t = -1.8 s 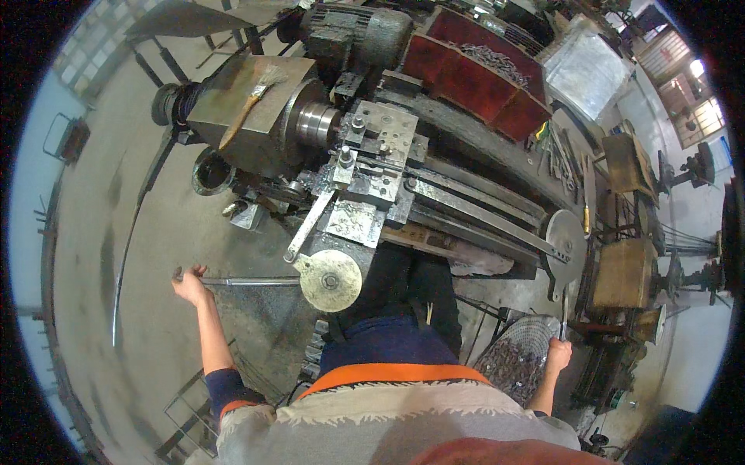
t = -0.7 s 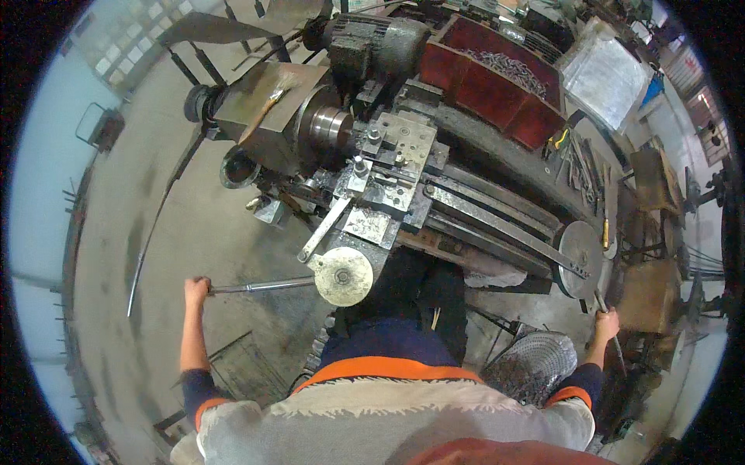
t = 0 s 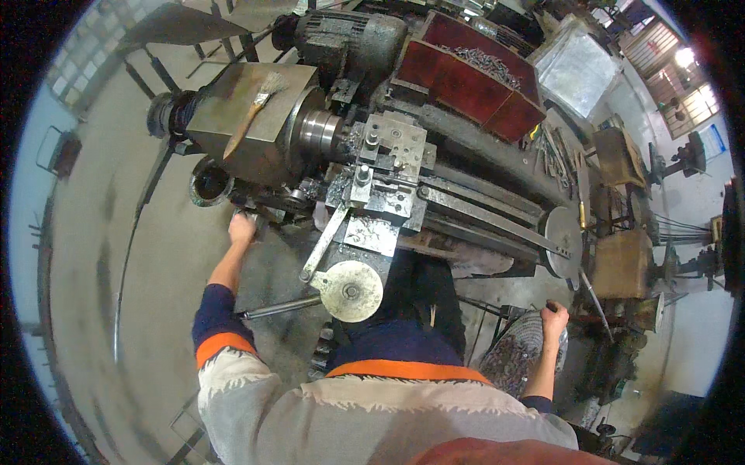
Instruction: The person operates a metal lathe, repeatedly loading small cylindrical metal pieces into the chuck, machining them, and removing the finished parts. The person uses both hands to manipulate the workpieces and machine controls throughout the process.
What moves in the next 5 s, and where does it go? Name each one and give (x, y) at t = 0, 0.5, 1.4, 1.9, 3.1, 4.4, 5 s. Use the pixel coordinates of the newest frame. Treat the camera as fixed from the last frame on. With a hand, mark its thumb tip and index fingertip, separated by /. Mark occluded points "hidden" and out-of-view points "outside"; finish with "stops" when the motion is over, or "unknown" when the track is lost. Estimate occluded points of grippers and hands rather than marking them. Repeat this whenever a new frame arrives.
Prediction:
long steel collet lever: (134, 227) (134, 227) (134, 227) (134, 227) (168, 250) (137, 232) (137, 232)
small cylindrical metal piece: (345, 137) (345, 137) (343, 142) (374, 177) (349, 126) hidden (351, 133)
left hand: (250, 216)/(244, 218) (223, 228)/(222, 221) (192, 245)/(186, 237) (373, 178)/(382, 188) (180, 289)/(171, 287) (215, 232)/(209, 227) (228, 229)/(226, 219)
right hand: (546, 309)/(550, 301) (518, 181)/(516, 159) (373, 166)/(353, 142) (388, 229)/(379, 207) (357, 140)/(356, 135) (442, 150)/(435, 132) (579, 276)/(584, 264)

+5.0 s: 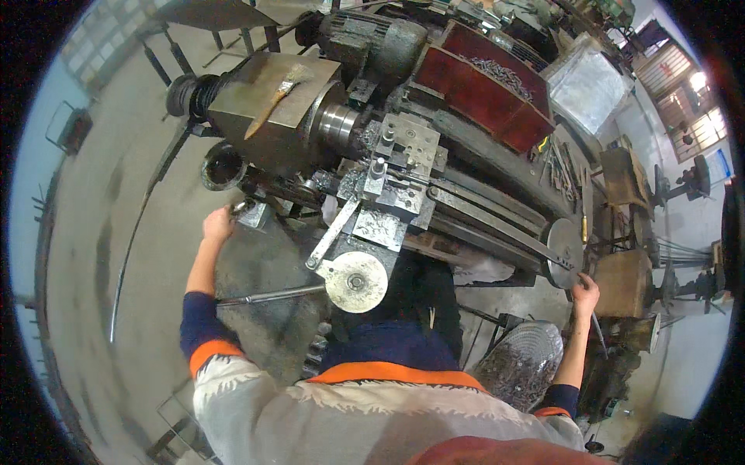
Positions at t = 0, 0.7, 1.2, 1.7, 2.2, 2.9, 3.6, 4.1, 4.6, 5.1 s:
steel cross-slide lever with brass disc: (268, 296) (263, 294) (261, 283) (261, 281) (273, 250) (281, 235) (272, 230) stops
steel carriage lever with grey disc: (595, 320) (574, 318) (564, 322) (563, 322) (580, 318) (572, 320) (595, 316) stops
long steel collet lever: (142, 209) (142, 209) (142, 209) (142, 209) (142, 209) (142, 209) (142, 209) (142, 209) (142, 209) (139, 233)
left hand: (231, 221)/(229, 210) (195, 270)/(195, 269) (189, 249)/(189, 245) (186, 249)/(186, 245) (215, 203)/(203, 200) (229, 178)/(220, 174) (217, 204)/(212, 202) (260, 207)/(252, 211) (238, 221)/(231, 217) (138, 258)/(127, 264)
right hand: (576, 285)/(581, 274) (568, 324)/(574, 323) (556, 335)/(559, 335) (555, 333)/(561, 332) (576, 319)/(580, 322) (568, 327)/(572, 331) (564, 314)/(582, 310) (550, 312)/(557, 304) (545, 211)/(548, 191) (360, 142)/(364, 130)

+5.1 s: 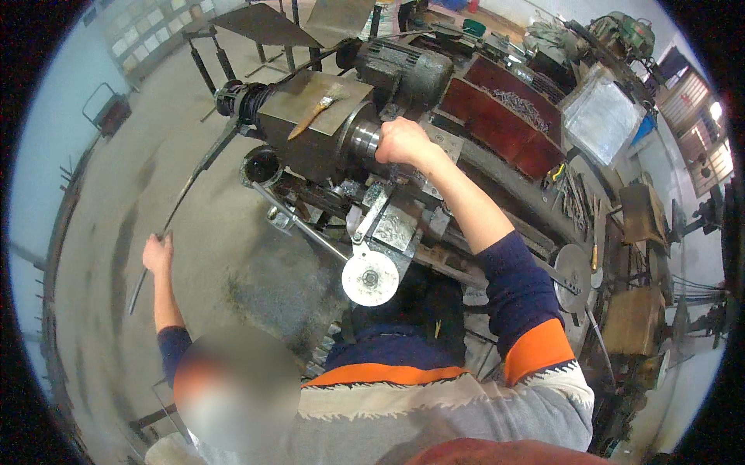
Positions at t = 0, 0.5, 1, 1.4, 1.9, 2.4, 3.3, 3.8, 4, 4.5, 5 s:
long steel collet lever: (175, 212) (207, 217) (224, 199) stops
small cylindrical metal piece: (382, 143) (389, 146) (458, 234) (465, 242) (464, 240) (532, 136) hidden hidden hidden hidden hidden
small cylindrical metal piece: hidden hidden hidden hidden hidden hidden hidden (520, 375) (528, 374) (502, 265) (440, 232)
left hand: (168, 234)/(156, 238) (210, 246)/(198, 248) (450, 237)/(462, 220) (463, 247)/(472, 239) (460, 244)/(465, 238) (366, 212)/(369, 209) (327, 206)/(326, 199) (324, 206)/(322, 198) (325, 209)/(325, 199) (456, 243)/(451, 235) (436, 231)/(426, 234)
right hand: (388, 155)/(392, 146) (401, 162)/(398, 151) (468, 282)/(456, 248) (474, 287)/(465, 254) (469, 281)/(464, 250) (535, 160)/(532, 142) (522, 389)/(525, 387) (510, 384)/(514, 382) (515, 381)/(520, 377) (494, 304)/(492, 277) (451, 269)/(439, 246)

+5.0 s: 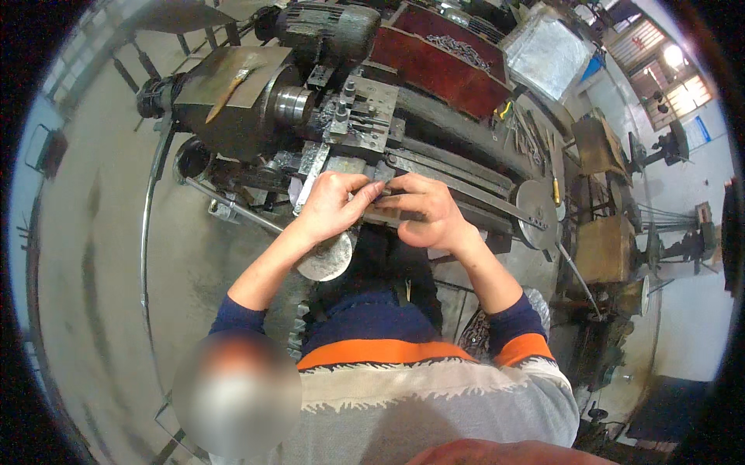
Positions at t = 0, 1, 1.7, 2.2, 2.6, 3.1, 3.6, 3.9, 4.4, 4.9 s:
long steel collet lever: (144, 232) (144, 232) (144, 232) (144, 232) (145, 233) (108, 217) (119, 232) (121, 207) stops
small cylindrical metal piece: (383, 188) (338, 163) (322, 158) (321, 107) (319, 103) (330, 110) (319, 109) stops
left hand: (379, 188)/(369, 193) (334, 162)/(335, 174) (318, 159)/(316, 171) (132, 221)/(127, 206) (154, 280)/(145, 273) (95, 248)/(93, 240) (116, 266)/(110, 261) (184, 220)/(178, 216) (207, 206)/(203, 203) (198, 180)/(200, 189)
right hand: (403, 226)/(385, 204) (363, 197)/(336, 176) (350, 177)/(329, 168) (331, 123)/(327, 118) (328, 121)/(324, 114) (335, 119)/(335, 113) (328, 121)/(325, 115) (394, 141)/(383, 116) (539, 241)/(540, 227) (566, 273)/(572, 264)

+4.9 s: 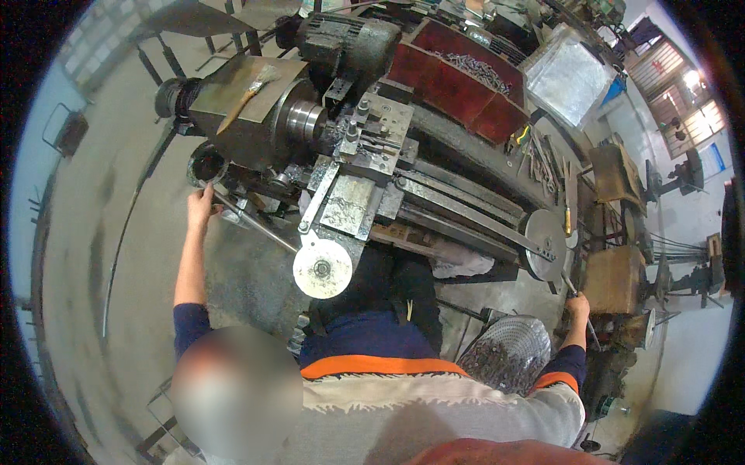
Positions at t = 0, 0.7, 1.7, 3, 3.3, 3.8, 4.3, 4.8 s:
steel cross-slide lever with brass disc: (253, 221) (258, 228) (247, 227) (238, 271) (236, 279) stops
steel carriage lever with grey disc: (582, 308) (551, 330) (561, 324) (549, 319) (575, 312) stops
left hand: (211, 184)/(212, 192) (221, 180)/(223, 182) (208, 179)/(210, 185) (178, 260)/(177, 261) (176, 278)/(176, 283) (224, 206)/(217, 206) (231, 213)/(225, 207) (190, 207)/(186, 196)
right hand: (571, 303)/(578, 294) (546, 344)/(551, 346) (554, 325)/(561, 327) (543, 322)/(552, 320) (564, 302)/(571, 299) (539, 316)/(552, 310) (549, 293)/(555, 284) (506, 188)/(506, 167)

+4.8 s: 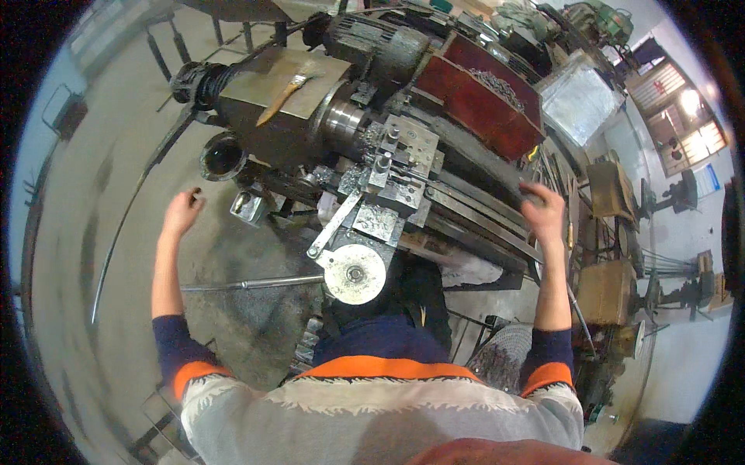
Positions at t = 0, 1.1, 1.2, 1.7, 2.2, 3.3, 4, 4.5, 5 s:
long steel collet lever: (133, 200) (165, 250) (165, 240) (157, 261) (158, 262) (158, 262) (158, 262) (169, 219) (160, 216)
small cylindrical metal piece: (364, 127) (368, 124) (379, 127) (364, 160) (343, 185) (363, 219) (380, 157) (368, 126) (366, 127)
left hand: (200, 203)/(195, 191) (174, 278)/(161, 285) (175, 267)/(162, 272) (191, 264)/(182, 264) (329, 189)/(350, 198) (368, 227)/(358, 219) (245, 219)/(239, 206) (171, 264)/(162, 270) (143, 264)/(139, 261)
right hand: (524, 205)/(525, 185) (378, 132)/(378, 121) (397, 136)/(386, 124) (385, 175)/(367, 159) (363, 219)/(343, 200) (389, 249)/(371, 228) (397, 186)/(383, 168) (369, 135)/(374, 130) (368, 136)/(372, 131)

